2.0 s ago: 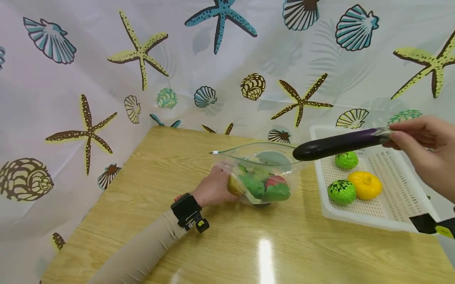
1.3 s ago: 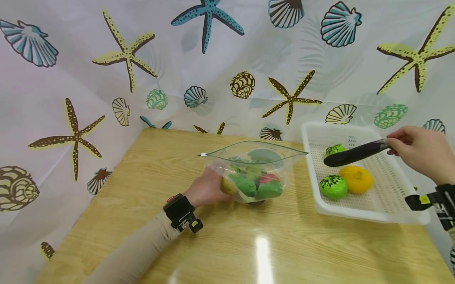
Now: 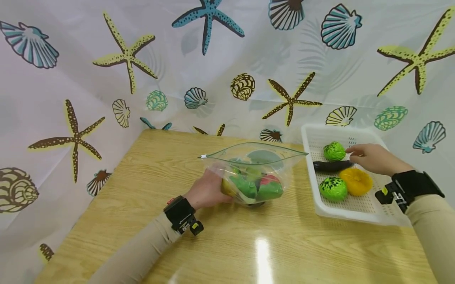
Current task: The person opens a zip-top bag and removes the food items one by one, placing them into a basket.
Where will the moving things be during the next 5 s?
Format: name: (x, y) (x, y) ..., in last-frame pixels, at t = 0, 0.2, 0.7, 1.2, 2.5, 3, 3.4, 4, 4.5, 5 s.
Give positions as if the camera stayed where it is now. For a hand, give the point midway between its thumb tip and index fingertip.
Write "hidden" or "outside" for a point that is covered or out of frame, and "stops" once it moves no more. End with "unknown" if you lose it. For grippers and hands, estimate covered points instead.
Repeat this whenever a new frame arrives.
round red fruit: (269, 181) (269, 181) (269, 181) (269, 181) (265, 177) (283, 160) (323, 151) (330, 165) (321, 172) (319, 174)
right hand: (341, 154) (325, 145) (276, 156) (265, 177) (262, 179) (279, 161) (316, 152) (322, 164) (319, 167) (311, 157)

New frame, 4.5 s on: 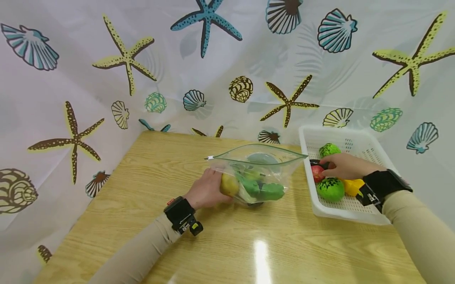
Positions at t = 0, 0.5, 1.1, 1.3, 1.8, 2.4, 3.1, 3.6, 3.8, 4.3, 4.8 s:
clear zip-top bag: (255, 174) (253, 175) (250, 177) (250, 176) (248, 176) (251, 169) (249, 170) (248, 169) (247, 168) (243, 177) (248, 179)
yellow potato: (230, 184) (230, 184) (230, 184) (230, 184) (230, 184) (230, 184) (228, 187) (230, 185) (230, 183) (240, 169) (252, 160)
right hand: (316, 168) (308, 158) (274, 165) (264, 164) (252, 173) (241, 179) (231, 171) (230, 170) (232, 170) (239, 169) (256, 159)

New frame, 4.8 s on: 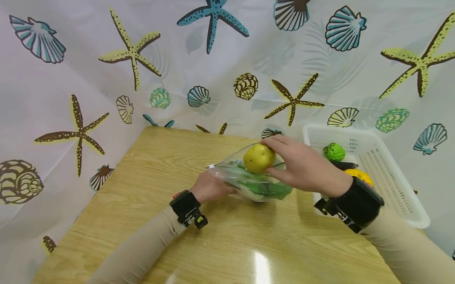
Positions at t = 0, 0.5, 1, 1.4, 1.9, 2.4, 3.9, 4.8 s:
clear zip-top bag: (252, 177) (256, 174) (258, 174) (257, 174) (262, 172) (260, 170) (251, 169) (253, 178)
yellow potato: (259, 159) (310, 133) (334, 135) (325, 141) (321, 149) stops
left hand: (237, 179) (238, 178) (239, 178) (239, 174) (242, 172) (240, 168) (239, 178) (242, 176)
right hand: (263, 157) (315, 133) (334, 133) (325, 139) (321, 151) (307, 134) (270, 173) (267, 188)

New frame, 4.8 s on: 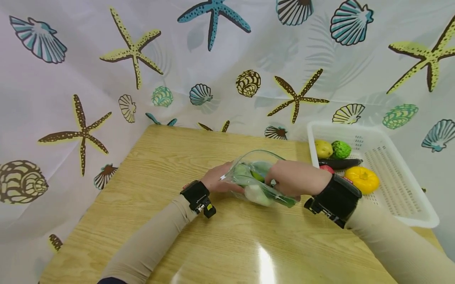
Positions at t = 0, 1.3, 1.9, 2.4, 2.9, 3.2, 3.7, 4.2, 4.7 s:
white radish with green leaves: (258, 195) (256, 195) (257, 175) (266, 147) (328, 130) (361, 133) (367, 146) (365, 156) (366, 158)
right hand: (270, 187) (263, 196) (257, 171) (276, 140) (340, 128) (368, 132) (373, 151) (364, 152) (308, 146)

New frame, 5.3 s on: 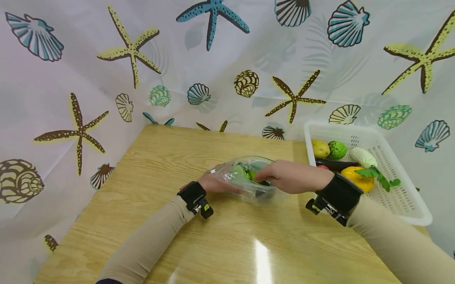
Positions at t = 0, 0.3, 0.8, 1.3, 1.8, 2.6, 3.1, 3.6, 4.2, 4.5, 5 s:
clear zip-top bag: (249, 179) (248, 179) (250, 177) (250, 178) (251, 178) (254, 179) (256, 179) (262, 179) (260, 177) (259, 177) (255, 178)
dark avocado: (262, 192) (262, 192) (262, 182) (262, 183) (262, 185) (261, 177) (281, 164) (361, 183) (362, 204) stops
right hand: (258, 179) (256, 182) (265, 179) (268, 180) (266, 181) (266, 179) (285, 163) (360, 179) (362, 200) (356, 196) (279, 174)

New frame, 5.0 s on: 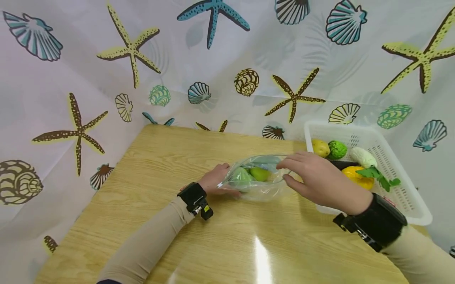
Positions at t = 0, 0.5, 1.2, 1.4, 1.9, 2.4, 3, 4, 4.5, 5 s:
clear zip-top bag: (256, 177) (255, 178) (258, 173) (260, 171) (260, 170) (261, 169) (257, 170) (266, 171) stops
yellow-green pear: (261, 174) (258, 176) (262, 173) (262, 172) (260, 167) (259, 166) (260, 169) (343, 164) (336, 191) (330, 194)
right hand: (280, 174) (267, 181) (270, 176) (269, 171) (266, 168) (262, 163) (266, 168) (348, 157) (335, 186) (316, 177)

